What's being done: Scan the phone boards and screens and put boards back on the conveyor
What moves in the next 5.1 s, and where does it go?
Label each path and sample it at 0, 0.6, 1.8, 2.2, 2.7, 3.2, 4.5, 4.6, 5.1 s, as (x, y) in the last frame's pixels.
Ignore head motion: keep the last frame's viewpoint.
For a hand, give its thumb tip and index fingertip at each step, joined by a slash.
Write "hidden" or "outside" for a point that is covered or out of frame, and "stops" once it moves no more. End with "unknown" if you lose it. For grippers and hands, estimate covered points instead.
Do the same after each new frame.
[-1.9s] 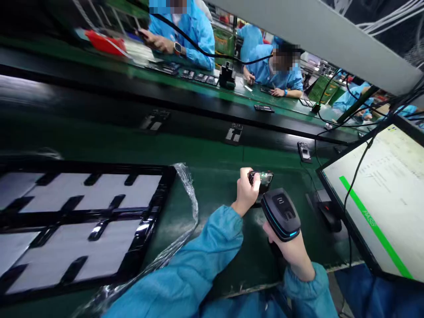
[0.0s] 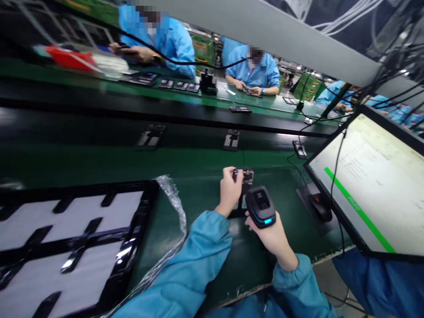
black barcode scanner: (260, 209) (269, 207) (272, 203) (281, 205) (295, 186) (315, 195) (336, 249) (334, 255) hidden
open-backed phone assembly: (242, 189) (260, 220) (282, 229) (282, 229) (282, 229) (285, 229) (293, 118) stops
open-backed phone assembly: (231, 139) (231, 139) (231, 139) (231, 139) (231, 139) (231, 139) (237, 117) (226, 112) (152, 144)
flat phone battery: hidden hidden hidden (238, 166) (257, 187) (277, 231) (295, 120) stops
left hand: (242, 174)/(236, 170) (246, 187)/(243, 183) unknown
right hand: (245, 220)/(249, 213) (260, 205)/(255, 204) (264, 205)/(253, 197) (269, 212)/(260, 203) (287, 182)/(275, 178) (307, 190)/(294, 180) (323, 226)/(308, 236) (324, 234)/(304, 237) unknown

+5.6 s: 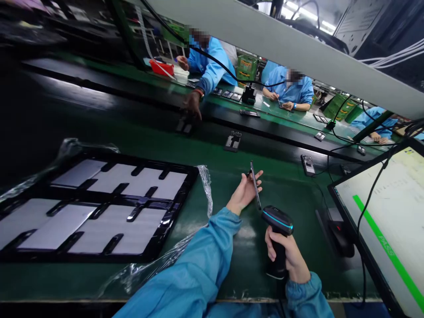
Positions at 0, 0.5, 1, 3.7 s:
black barcode scanner: (278, 237) (275, 241) (282, 240) (258, 237)
open-backed phone assembly: (255, 186) (251, 189) (258, 206) (255, 199)
left hand: (244, 172)/(255, 178) (243, 169)/(261, 175) (260, 188)/(256, 184) (254, 189)/(240, 179)
right hand: (269, 234)/(271, 237) (268, 242)/(267, 245) (269, 247)/(268, 243) (242, 252)/(246, 253)

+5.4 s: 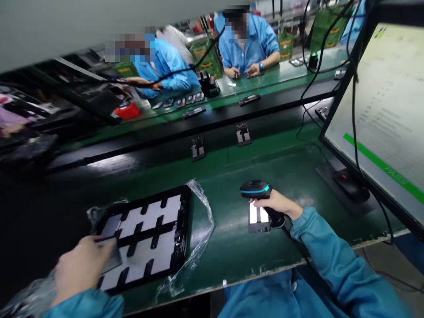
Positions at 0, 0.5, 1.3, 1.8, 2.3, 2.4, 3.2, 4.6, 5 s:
black barcode scanner: (262, 198) (265, 200) (288, 198) (305, 192) (300, 193) (299, 193) (275, 210) (245, 204) (240, 216)
open-backed phone assembly: (259, 215) (259, 215) (263, 205) (292, 121) stops
open-backed phone assembly: (243, 133) (243, 133) (243, 133) (243, 133) (263, 130) (262, 131) (254, 175) (244, 184) (239, 184)
flat phone battery: hidden (233, 184) (263, 209) (293, 123) stops
right hand: (254, 204)/(253, 200) (256, 211)/(253, 204) (275, 198)/(274, 193) (299, 188)/(296, 182) (290, 194)/(288, 188) (289, 194)/(287, 189) (261, 222)/(266, 219) (233, 220)/(242, 221) (231, 235)/(230, 227)

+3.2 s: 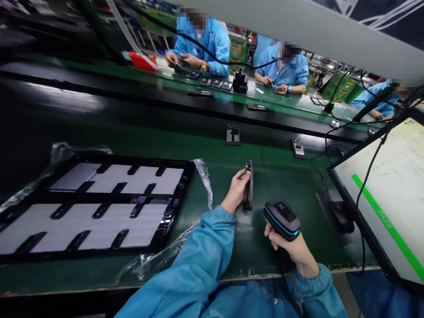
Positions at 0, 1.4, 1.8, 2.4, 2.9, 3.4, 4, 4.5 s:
black barcode scanner: (282, 224) (263, 211) (256, 223) (244, 225) (241, 221) (269, 213) (262, 206) (273, 197)
open-backed phone assembly: (248, 185) (236, 184) (235, 184) (235, 185) (238, 183) (247, 196) (258, 220) (258, 220)
left hand: (250, 170)/(250, 170) (240, 179)/(241, 183) (241, 181)/(234, 175) (239, 181)/(228, 170) (237, 180)/(225, 169) (249, 198)/(233, 170) (238, 195)/(240, 190) (86, 207)/(77, 198)
right hand: (268, 234)/(268, 232) (247, 225)/(254, 229) (243, 241)/(243, 233) (237, 244)/(235, 236) (231, 239)/(231, 234) (256, 223)/(258, 219) (256, 206)/(250, 203) (267, 196)/(264, 192)

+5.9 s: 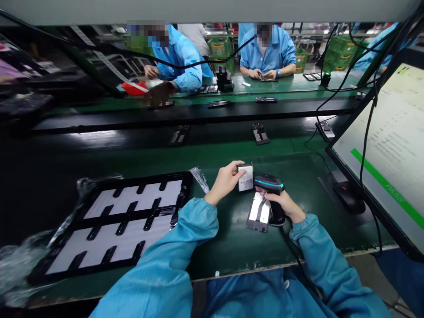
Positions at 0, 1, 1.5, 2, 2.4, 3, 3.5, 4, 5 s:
black barcode scanner: (272, 194) (303, 204) (308, 205) (294, 210) (274, 225) (255, 231) (262, 222) (262, 231) hidden
open-backed phone assembly: (260, 210) (279, 179) (309, 130) stops
open-backed phone assembly: (260, 133) (260, 133) (269, 130) (232, 159) (226, 176) (235, 185) (255, 190) (250, 188) (238, 186)
flat phone battery: (246, 178) (281, 183) (310, 132) stops
left hand: (247, 173)/(246, 166) (277, 177)/(268, 162) (281, 132)/(267, 126) (223, 162)/(234, 148) (214, 179)/(231, 158) (228, 174)/(245, 170) (257, 181)/(253, 185) (238, 176)/(244, 185) (233, 177)/(234, 179)
right hand: (265, 194)/(262, 191) (297, 198)/(295, 191) (303, 200)/(298, 192) (288, 210)/(281, 206) (263, 229)/(259, 227) (243, 256)/(247, 247) (253, 243)/(257, 226) (247, 247)/(249, 233) unknown

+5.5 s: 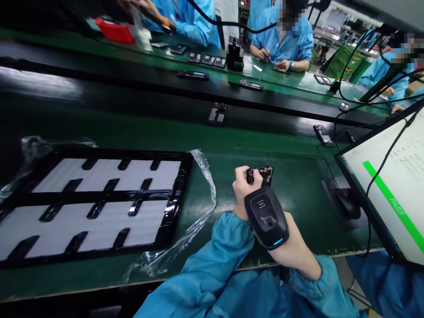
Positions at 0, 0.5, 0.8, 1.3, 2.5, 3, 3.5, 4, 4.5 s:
black barcode scanner: hidden (261, 214) (259, 209) (258, 208) (281, 201) (280, 192) (279, 189) stops
open-backed phone assembly: (261, 179) (261, 178) (262, 179) (261, 177) (252, 190) (265, 203) stops
black plastic compartment tray: (93, 203) (93, 203) (93, 203) (93, 203) (93, 203) (93, 203) (129, 204) (78, 219) outside
left hand: (256, 171)/(250, 171) (256, 170)/(250, 169) (256, 170)/(247, 164) (254, 169)/(241, 159) (262, 187)/(244, 159) (235, 180)/(236, 176) (78, 229)/(59, 226) outside outside

